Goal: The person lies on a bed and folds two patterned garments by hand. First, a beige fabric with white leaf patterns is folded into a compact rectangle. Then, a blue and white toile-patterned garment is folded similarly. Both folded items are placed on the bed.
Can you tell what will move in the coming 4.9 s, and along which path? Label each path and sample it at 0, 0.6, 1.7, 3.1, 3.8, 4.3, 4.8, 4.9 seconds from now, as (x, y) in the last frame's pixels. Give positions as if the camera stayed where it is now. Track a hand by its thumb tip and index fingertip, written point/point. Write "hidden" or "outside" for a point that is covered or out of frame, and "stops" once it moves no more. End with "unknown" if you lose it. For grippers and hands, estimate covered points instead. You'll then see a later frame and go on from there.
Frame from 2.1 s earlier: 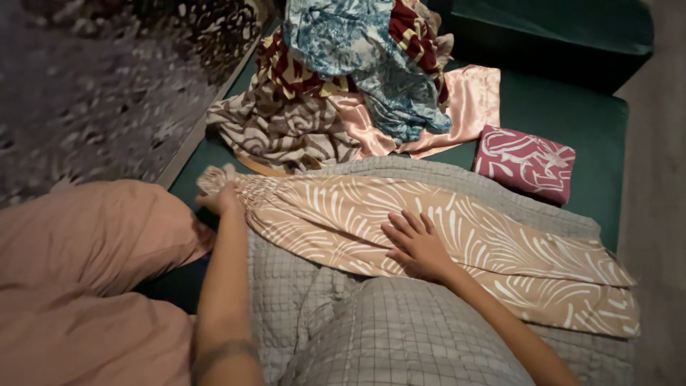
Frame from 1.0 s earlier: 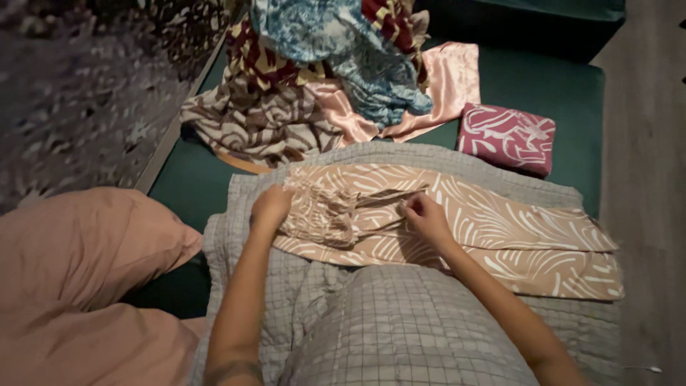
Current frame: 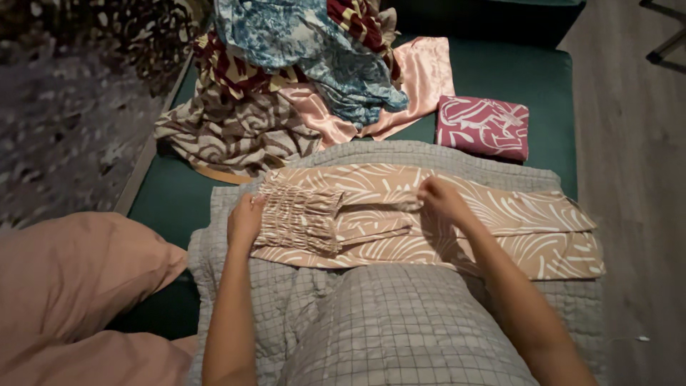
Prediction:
beige garment with white leaf pattern: (420, 220) (420, 219) (407, 223) (387, 213) (389, 218) (386, 215) (375, 213) (374, 216)
left hand: (261, 198)/(255, 199) (260, 200)/(250, 202) (260, 201)/(261, 191) (383, 266)/(384, 219) stops
right hand: (421, 193)/(422, 192) (402, 231)/(398, 201) (561, 196)/(560, 205) (530, 232)/(555, 198) (520, 203)/(531, 188) (456, 220)/(462, 186) (496, 163)/(500, 155) (499, 165)/(508, 160)

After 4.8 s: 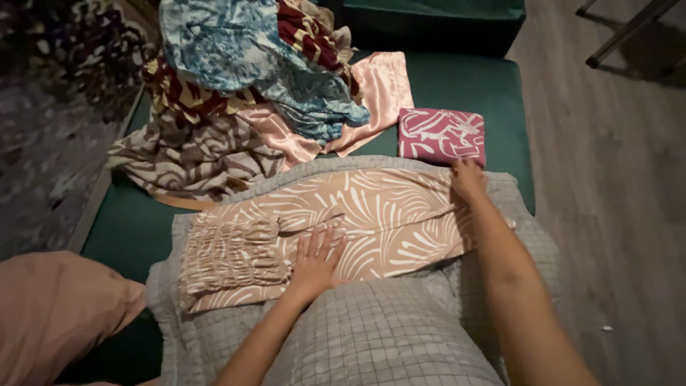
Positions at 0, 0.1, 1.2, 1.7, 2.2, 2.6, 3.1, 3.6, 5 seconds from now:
beige garment with white leaf pattern: (341, 231) (340, 234) (345, 236) (342, 230) (338, 234) (363, 229) (384, 226) stops
left hand: (348, 283)/(345, 239) (348, 282)/(345, 239) (348, 285)/(345, 242) (233, 247)/(235, 243) (194, 250)/(177, 251) (255, 229)/(257, 220) (305, 239)/(305, 235) (306, 243)/(275, 237) (352, 282)/(365, 266)
right hand: (453, 171)/(456, 163) (456, 173)/(464, 167) (452, 217)/(453, 202) (286, 271)/(275, 228) (341, 247)/(332, 209) (309, 215)/(291, 231) (331, 210)/(304, 226) (347, 207)/(322, 221) (339, 176)/(341, 170)

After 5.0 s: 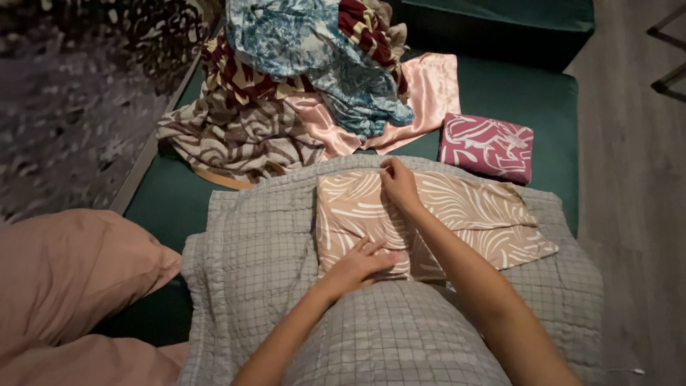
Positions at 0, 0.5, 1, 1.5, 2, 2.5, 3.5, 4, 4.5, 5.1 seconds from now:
beige garment with white leaf pattern: (420, 223) (421, 223) (421, 222) (429, 223) (425, 225) (420, 224) (375, 221) (370, 226) (362, 228) (376, 224)
left hand: (381, 277)/(397, 264) (370, 282)/(372, 280) (392, 221)/(396, 202) (403, 187)/(390, 161) (384, 172)/(380, 169) (350, 223)/(321, 203) (288, 231)/(273, 214) (326, 255)/(329, 232) (321, 267)/(321, 247) (281, 233)/(263, 213)
right hand: (380, 170)/(382, 164) (368, 162)/(367, 151) (397, 245)/(409, 245) (408, 275)/(417, 275) (403, 281)/(414, 278) (513, 206)/(529, 214) (468, 205)/(485, 196) (327, 200)/(322, 183) (317, 205)/(310, 187) (314, 185)/(312, 177)

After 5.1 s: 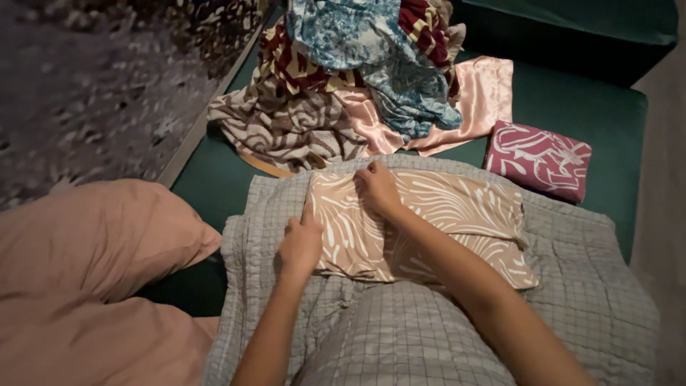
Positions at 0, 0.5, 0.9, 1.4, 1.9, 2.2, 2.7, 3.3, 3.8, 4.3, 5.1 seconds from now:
beige garment with white leaf pattern: (418, 228) (420, 227) (425, 230) (424, 229) (418, 230) (427, 229) (418, 229) (420, 227) (423, 223) (449, 227) (461, 233)
left hand: (322, 227)/(306, 205) (327, 183)/(335, 174) (388, 195)/(393, 180) (442, 235)/(451, 210) (440, 246)/(453, 225) (445, 251)/(450, 221) (442, 261)/(446, 227) (429, 263)/(437, 228) (358, 257)/(341, 211) (368, 223)/(356, 175) (405, 211)/(405, 199)
right hand: (358, 183)/(357, 174) (355, 258)/(346, 221) (425, 198)/(429, 177) (524, 198)/(519, 202) (524, 200)/(541, 203) (446, 217)/(451, 195) (512, 204)/(518, 195) (514, 208)/(536, 195) (372, 261)/(370, 216) (405, 212)/(380, 217) (454, 242)/(420, 247)

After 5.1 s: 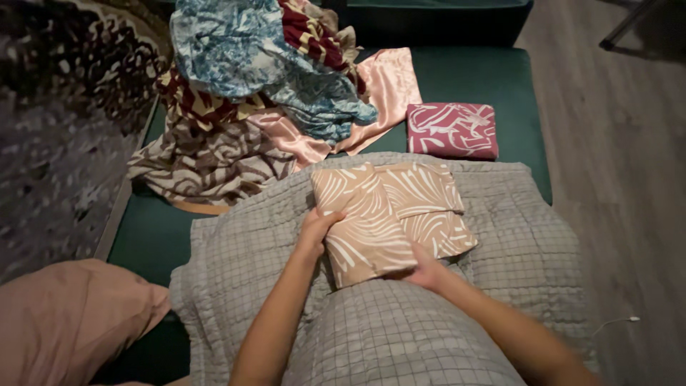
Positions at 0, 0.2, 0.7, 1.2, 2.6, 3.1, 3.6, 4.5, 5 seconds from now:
beige garment with white leaf pattern: (390, 220) (395, 222) (408, 153) (359, 175) (369, 203) stops
left hand: (342, 214)/(341, 201) (345, 206)/(351, 204) (386, 130)/(382, 114) (359, 226)/(365, 222) outside (287, 373)/(313, 370) (365, 212)/(357, 187) (323, 196)/(310, 179) (352, 204)/(344, 181)
right hand: (393, 229)/(364, 243) (437, 243)/(415, 254) (515, 146)/(432, 145) (426, 193)/(423, 183) outside/(573, 379) (522, 290)/(510, 286) (384, 210)/(383, 187) (423, 193)/(428, 173) (393, 203)/(394, 178)

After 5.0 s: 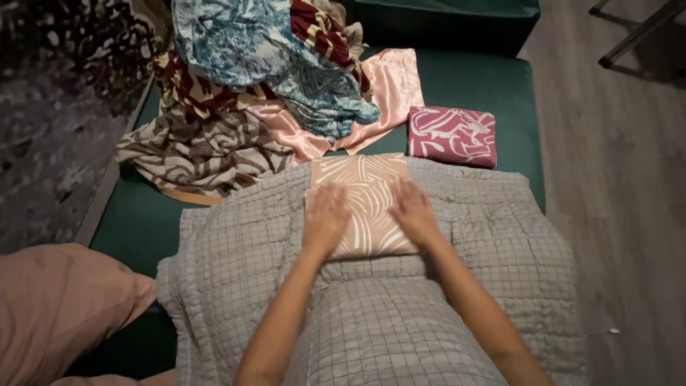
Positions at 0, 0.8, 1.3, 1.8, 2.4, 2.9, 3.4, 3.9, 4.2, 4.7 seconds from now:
beige garment with white leaf pattern: (364, 208) (370, 200) (373, 228) (387, 110) (375, 218) stops
left hand: (349, 211)/(342, 186) (310, 238)/(334, 213) (319, 286)/(343, 278) (303, 154)/(328, 121) (325, 292)/(341, 268) (360, 200)/(354, 176) (356, 187)/(350, 164) (314, 184)/(304, 166) (370, 198)/(364, 170) (316, 206)/(318, 187)
right hand: (390, 212)/(393, 187) (428, 225)/(419, 208) (439, 281)/(420, 265) (467, 133)/(473, 115) (449, 278)/(430, 261) (374, 199)/(374, 174) (374, 191)/(380, 186) (407, 175)/(412, 163) (372, 192)/(372, 168) (422, 201)/(428, 182)

